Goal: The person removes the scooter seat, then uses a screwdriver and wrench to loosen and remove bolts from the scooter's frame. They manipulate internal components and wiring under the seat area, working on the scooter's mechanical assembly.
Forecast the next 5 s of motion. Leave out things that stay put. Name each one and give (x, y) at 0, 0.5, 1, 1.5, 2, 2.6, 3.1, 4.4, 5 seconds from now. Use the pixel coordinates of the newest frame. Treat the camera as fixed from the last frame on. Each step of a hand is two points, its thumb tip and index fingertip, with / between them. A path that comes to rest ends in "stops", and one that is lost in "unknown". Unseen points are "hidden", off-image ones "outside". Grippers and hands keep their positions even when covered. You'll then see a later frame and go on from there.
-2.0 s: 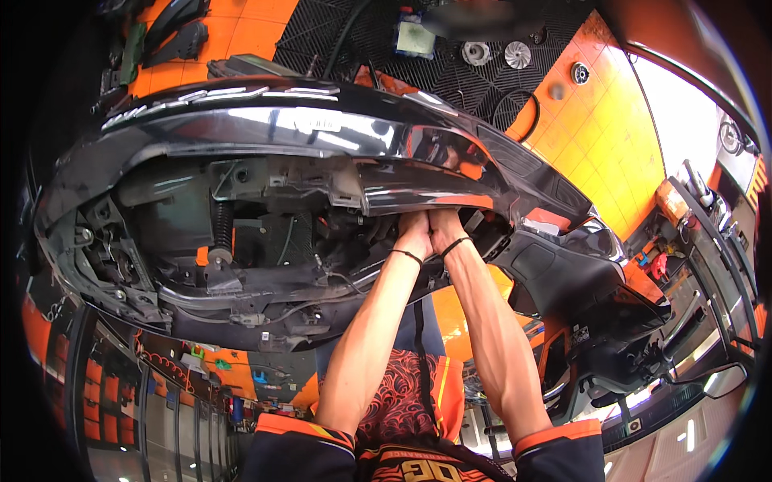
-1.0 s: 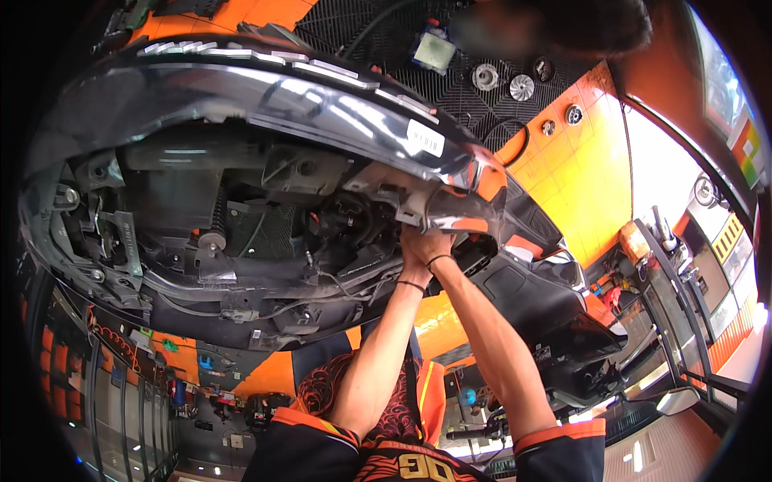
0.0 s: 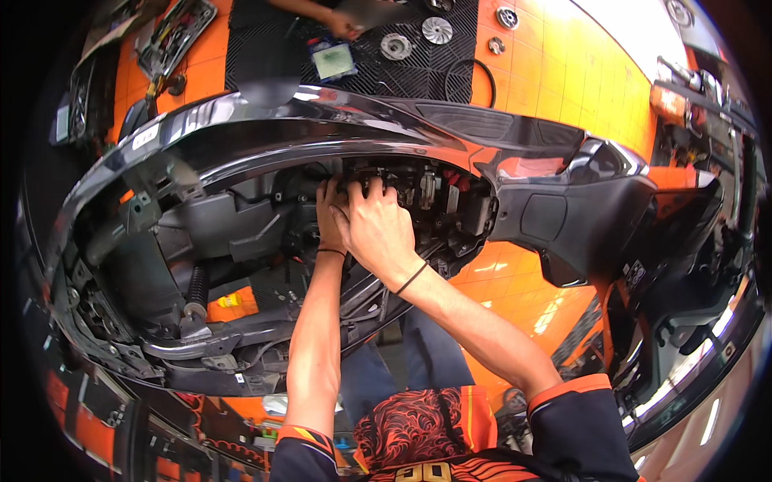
green-handled screwdriver: hidden hidden hidden (357, 206) (472, 241) (516, 157) stops
left hand: (362, 200)/(359, 184) (340, 208)/(339, 194) (324, 202)/(324, 184) (324, 208)/(325, 188) (349, 181)/(339, 175) (334, 179)/(319, 182) (344, 184)/(332, 183) (345, 185)/(326, 180) (332, 185)/(320, 191)
right hand: (340, 210)/(358, 194) (336, 211)/(344, 194) (332, 210)/(336, 199) (342, 224)/(346, 209) (502, 242)/(493, 231) (508, 175)/(523, 166) stops

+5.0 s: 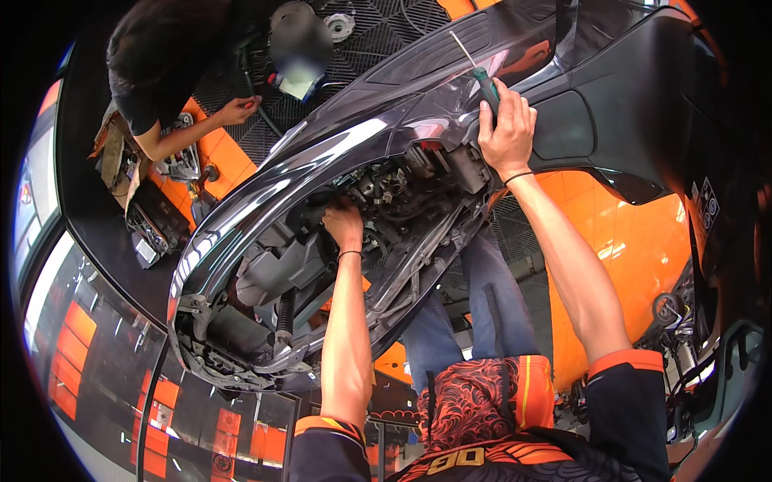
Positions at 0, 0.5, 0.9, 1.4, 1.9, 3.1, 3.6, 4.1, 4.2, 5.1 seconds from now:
green-handled screwdriver: (480, 75) (483, 74) (479, 74) (494, 146) (439, 344) hidden (528, 188) (462, 253) (432, 227) (416, 197)
left hand: (342, 195)/(340, 202) (351, 196)/(348, 199) (352, 200)/(344, 195) (332, 222)/(330, 229) (415, 324)/(401, 335) (403, 282)/(388, 264) (420, 281)/(404, 263) (419, 269)/(408, 266) (408, 255)/(397, 253) (357, 153)/(337, 172)
right hand: (484, 103)/(496, 80) (486, 102)/(498, 79) (483, 101)/(495, 78) (491, 174)/(495, 154) (417, 338)/(420, 325) (504, 140)/(504, 138) (518, 184)/(520, 176) (451, 267)/(458, 240) (432, 245)/(438, 215) (417, 205)/(420, 186)

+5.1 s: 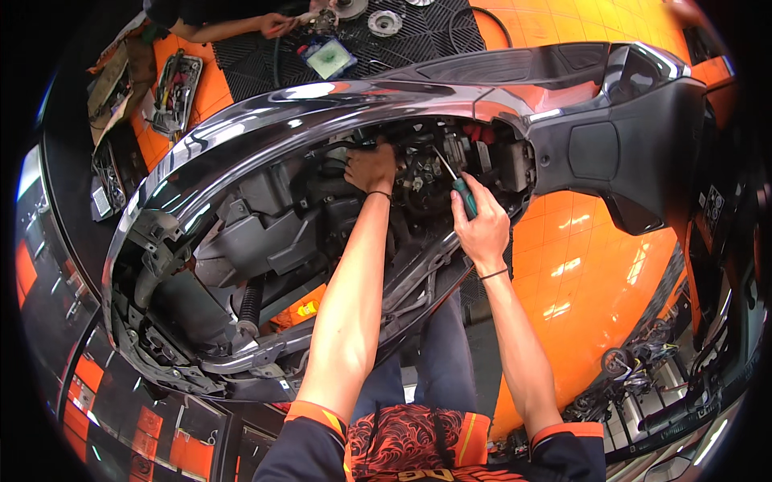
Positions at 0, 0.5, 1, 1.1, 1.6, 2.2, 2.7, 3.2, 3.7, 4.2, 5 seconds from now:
small black plastic cover: hidden hidden hidden hidden (355, 144) (338, 147) (349, 146) (341, 144) (332, 143) (327, 144) (332, 140)
left hand: (382, 138)/(350, 155) (381, 142)/(353, 148) (377, 144)/(352, 152) (375, 144)/(350, 152) (382, 139)/(359, 141) (361, 146)/(343, 149) (377, 146)/(361, 148) (366, 141)/(346, 139) (359, 136)/(333, 140) (347, 141)/(337, 145) (357, 133)/(338, 146)

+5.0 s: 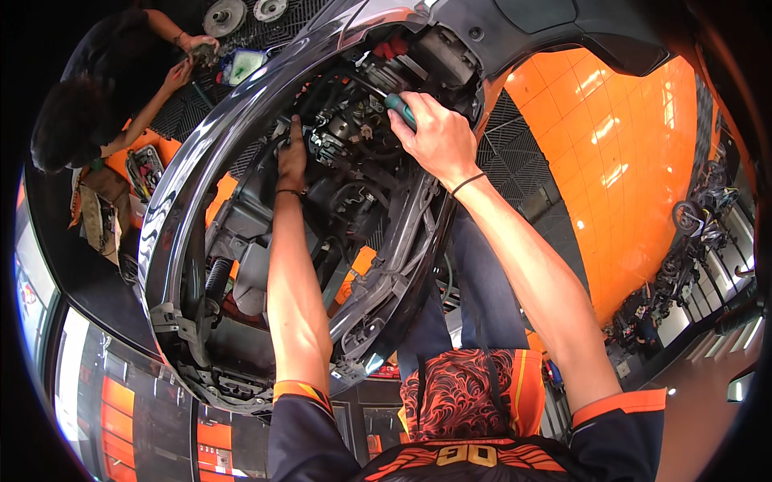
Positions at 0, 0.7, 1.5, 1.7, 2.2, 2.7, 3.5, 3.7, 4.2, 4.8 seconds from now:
green-handled screwdriver: (393, 102) (396, 103) (397, 104) (399, 104) (405, 101) (345, 116) (321, 117) (315, 121) (309, 108) (257, 154)
small black plastic cover: (282, 135) (294, 136) (305, 148) (309, 145) (296, 133) (296, 136) (296, 141) (294, 146) hidden hidden
left hand: (295, 117)/(295, 135) (315, 122)/(303, 124) (325, 148)/(296, 138) (327, 151)/(298, 138) (304, 115)/(300, 122) (302, 115)/(303, 121) (300, 120)/(302, 127) (303, 126)/(298, 129) (295, 121)/(299, 127) (273, 140)/(279, 150)
right hand: (394, 114)/(407, 102) (400, 115)/(401, 92) (401, 113)/(400, 90) (403, 113)/(402, 91) (409, 109)/(414, 90) (345, 125)/(327, 107) (325, 125)/(322, 106) (320, 125)/(315, 109) (328, 116)/(327, 106) (307, 122)/(306, 111)

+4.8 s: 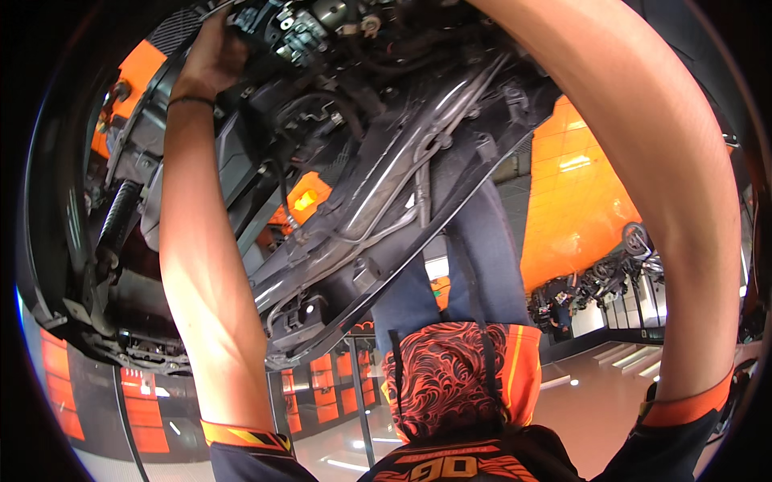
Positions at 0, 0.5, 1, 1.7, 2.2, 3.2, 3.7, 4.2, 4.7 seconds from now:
green-handled screwdriver: (217, 11) outside outside outside (265, 5) (592, 131) (642, 64) (647, 113) (354, 40)
small black plastic cover: hidden hidden hidden hidden hidden (545, 92) (649, 10) (657, 12) (657, 12)
left hand: (249, 1)/(251, 16) outside (256, 0)/(274, 21) outside outside (496, 166)/outside (307, 96)/(283, 77) (318, 54)/(300, 60) (337, 47)/(367, 19)
right hand: outside outside outside outside outside (592, 102)/(554, 68) (653, 35)/(643, 39) (666, 92)/(661, 90) (357, 54)/(347, 28)

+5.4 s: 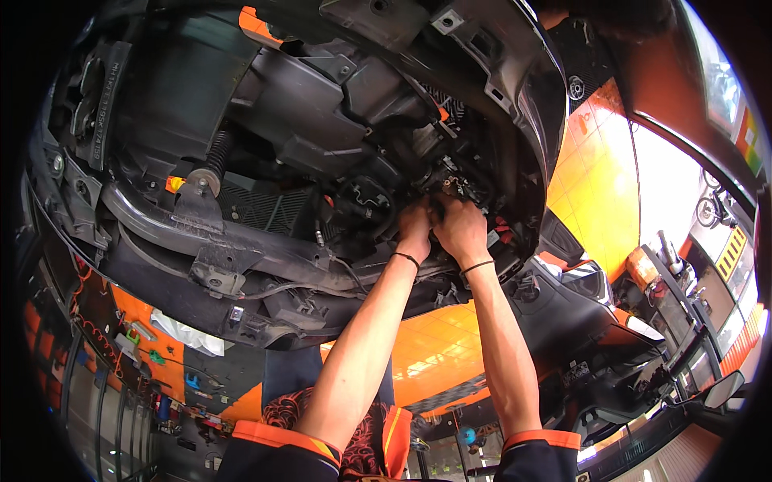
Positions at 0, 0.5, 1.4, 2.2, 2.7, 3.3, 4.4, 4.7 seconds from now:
left hand: (424, 195)/(433, 197) (420, 199)/(429, 203) (415, 196)/(419, 189) (412, 196)/(413, 187) (414, 194)/(414, 185) (410, 193)/(412, 186) (393, 193)/(395, 179) (386, 183)/(384, 172)
right hand: (434, 212)/(436, 198) (434, 199)/(428, 192) (432, 198)/(427, 196) (424, 203)/(424, 195) (432, 214)/(436, 206) (437, 201)/(431, 205) (420, 174)/(431, 168) (391, 163)/(404, 157)

